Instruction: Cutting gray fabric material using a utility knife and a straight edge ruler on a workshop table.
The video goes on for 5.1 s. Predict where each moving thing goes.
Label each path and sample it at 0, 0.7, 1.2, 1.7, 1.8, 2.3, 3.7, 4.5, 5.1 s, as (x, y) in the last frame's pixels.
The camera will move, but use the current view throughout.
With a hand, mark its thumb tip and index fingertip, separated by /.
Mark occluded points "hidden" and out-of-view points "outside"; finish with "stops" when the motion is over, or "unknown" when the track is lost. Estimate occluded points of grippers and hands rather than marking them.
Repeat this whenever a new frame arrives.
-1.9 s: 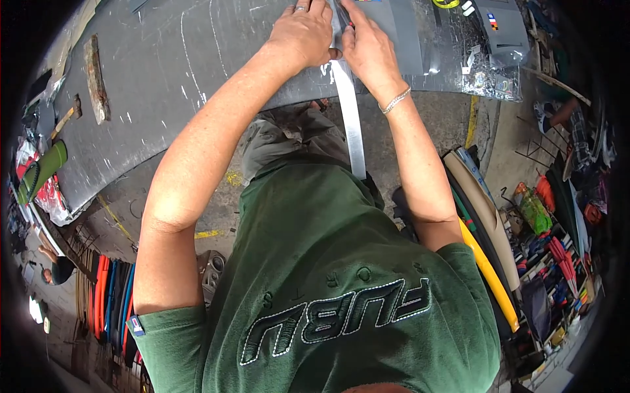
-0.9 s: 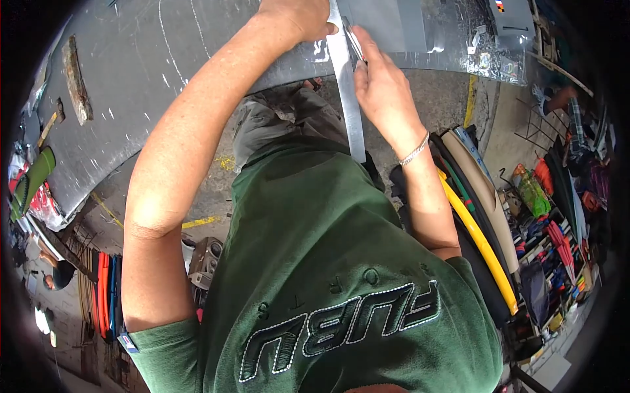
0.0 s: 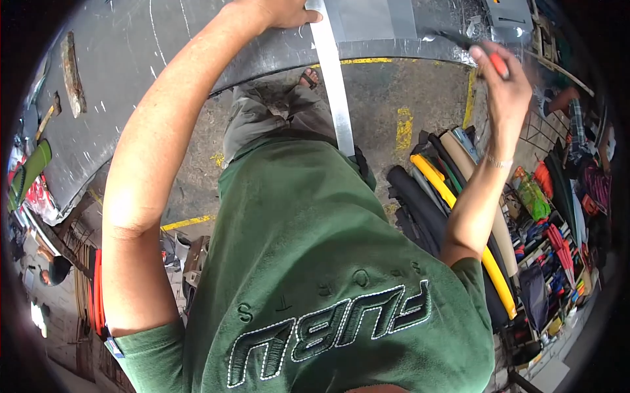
long metal ruler: (324, 37) (325, 40) (328, 43) (324, 41) (323, 41) (322, 41) (323, 41) (321, 18) (334, 18)
utility knife: (476, 51) (339, 12) (340, 17) (332, 15) (334, 16) (331, 16) hidden (537, 96) (366, 98)
right hand: (481, 50)/(489, 45) outside outside outside outside outside outside (509, 98)/(517, 82) (364, 89)/(368, 100)

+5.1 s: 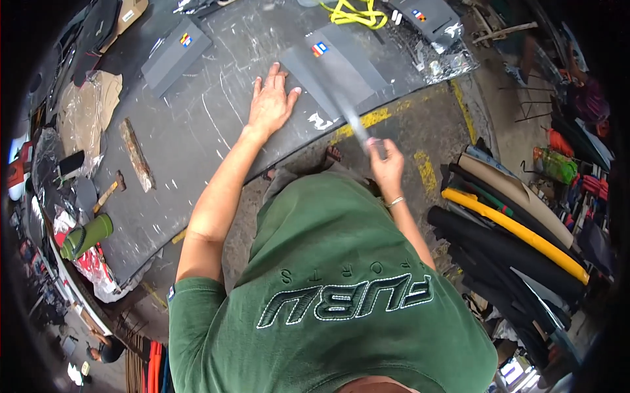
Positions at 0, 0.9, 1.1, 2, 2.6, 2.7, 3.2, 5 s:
long metal ruler: (337, 96) (329, 96) (324, 100) (326, 100) (326, 100) (326, 101) (326, 105) (325, 99)
utility knife: (379, 147) (368, 137) (358, 138) (364, 127) (367, 124) (368, 124) (369, 124) (370, 129)
left hand: (308, 94)/(291, 72) (308, 80)/(287, 57) (316, 89)/(298, 60) (320, 93)/(298, 61) stops
right hand: (375, 140)/(381, 149) (359, 137)/(365, 140) (354, 141)/(360, 139) (353, 130)/(358, 138) stops

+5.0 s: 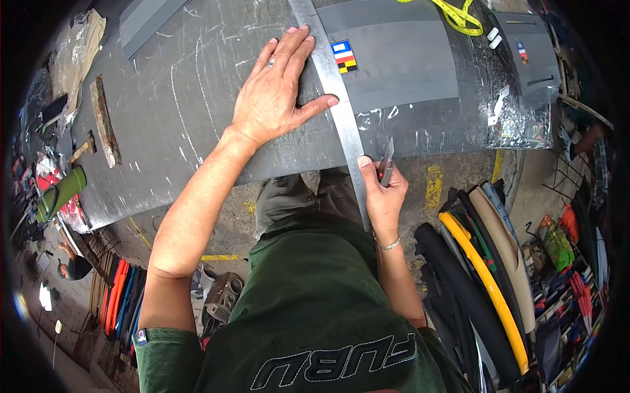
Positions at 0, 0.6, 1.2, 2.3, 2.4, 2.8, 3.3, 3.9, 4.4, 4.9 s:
long metal ruler: (341, 106) (343, 106) (343, 110) hidden hidden (349, 124) stops
utility knife: (387, 165) (389, 160) (387, 160) (365, 125) (365, 126) (366, 126) (365, 127) (363, 128) (367, 132) (541, 136)
left hand: (339, 101)/(315, 39) (318, 80)/(311, 37) (346, 103)/(328, 32) unknown
right hand: (366, 160)/(369, 173) (367, 156)/(370, 170) (366, 157)/(370, 169) (378, 153)/(374, 113) (378, 154)/(373, 113) (378, 154)/(371, 113) (377, 159)/(372, 112) (381, 160)/(369, 111) (383, 158)/(377, 115) (576, 255)/(500, 77)

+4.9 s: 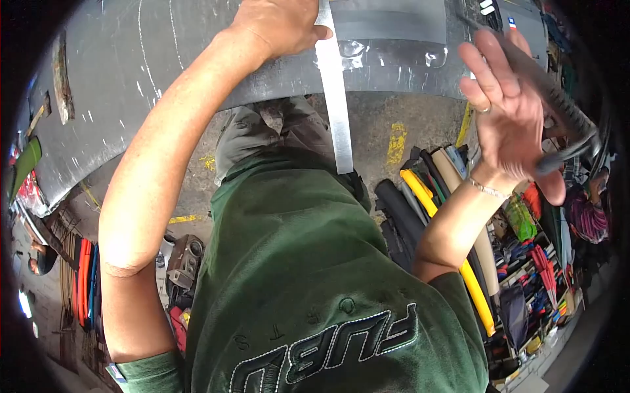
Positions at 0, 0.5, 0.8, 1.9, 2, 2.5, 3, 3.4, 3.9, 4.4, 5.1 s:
long metal ruler: (329, 54) (343, 68) (338, 66) (326, 66) (327, 67) (317, 53) (320, 60) (321, 89) (429, 95) stops
utility knife: (537, 84) (385, 15) (346, 17) (339, 23) (340, 23) (334, 21) (339, 24) (334, 9) (524, 117) (416, 166) (422, 90)
gray fabric panel with flag patch: (388, 15) (388, 15) (388, 15) (388, 15) (388, 15) (388, 15) (388, 15) (388, 15) (404, 5) (384, 1) hidden
left hand: (322, 31)/outside (321, 30)/outside (323, 29)/outside (323, 27)/outside (321, 27)/outside (323, 30)/outside (321, 31)/outside (332, 29)/outside (369, 1)/outside (425, 2)/(432, 6) unknown
right hand: (570, 200)/(499, 28) outside outside outside outside outside outside outside (529, 160)/(534, 151) (400, 185)/(410, 160) (414, 95)/(423, 93)

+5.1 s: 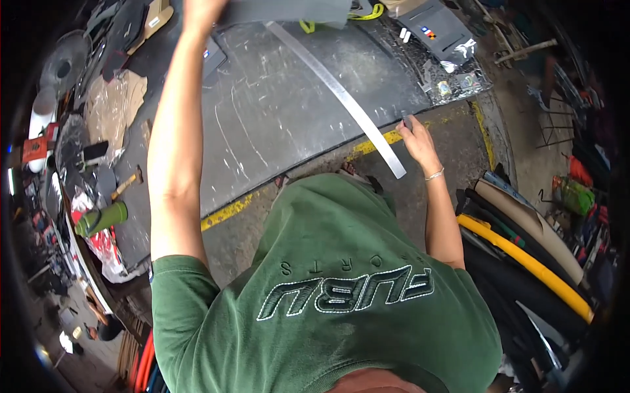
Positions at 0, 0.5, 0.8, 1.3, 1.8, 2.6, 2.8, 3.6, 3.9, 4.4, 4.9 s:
long metal ruler: (343, 94) (358, 91) (358, 89) (323, 101) (331, 105) (326, 89) (328, 94) (330, 96) (330, 96) (322, 86) (318, 82)
utility knife: (408, 123) (422, 131) (437, 135) (367, 164) (368, 143) (368, 137) stops
gray fabric panel with flag patch: (281, 10) (298, 102) (313, 100) (356, 88) stops
left hand: outside (264, 114)/(243, 95) (295, 131)/(279, 102) (308, 98)/(286, 78) (320, 106)/(300, 71) (326, 109)/(306, 69) (320, 110)/(297, 71) stops
right hand: (403, 128)/(411, 125) (414, 132)/(420, 134) (425, 139)/(428, 145) (359, 166)/(367, 173) (357, 150)/(361, 158) (353, 144)/(360, 153) (351, 144)/(358, 151) (352, 143)/(358, 150) (352, 142)/(358, 151) (354, 145)/(362, 154) (354, 145)/(364, 155)

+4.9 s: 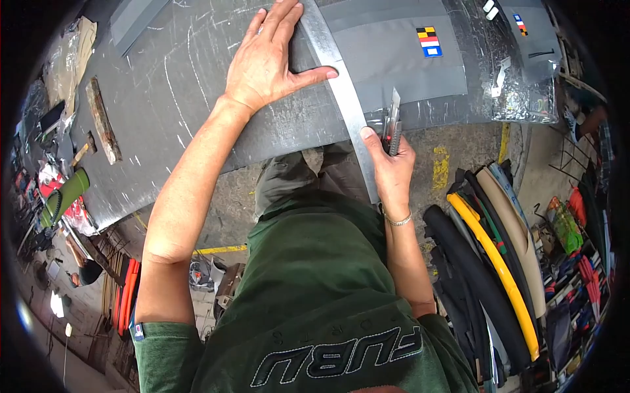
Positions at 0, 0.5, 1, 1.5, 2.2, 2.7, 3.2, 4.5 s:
long metal ruler: (341, 84) (340, 84) (341, 84) (341, 84) (346, 96) (351, 103) stops
utility knife: (395, 126) (395, 126) (396, 127) (393, 121) (403, 138) (351, 47) (345, 43) (339, 41)
left hand: (332, 76)/(299, 5) (333, 78)/(300, 5) (332, 77)/(301, 5) (333, 80)/(306, 3) (344, 77)/(324, 31) (345, 80)/(329, 32) (342, 80)/(331, 38) (342, 78)/(334, 34)
right hand: (367, 131)/(377, 146) (367, 132)/(375, 144) (367, 132)/(374, 143) (368, 129)/(372, 133) (392, 142)/(396, 139) (365, 71)/(360, 32) (362, 66)/(350, 27) (358, 64)/(350, 24)

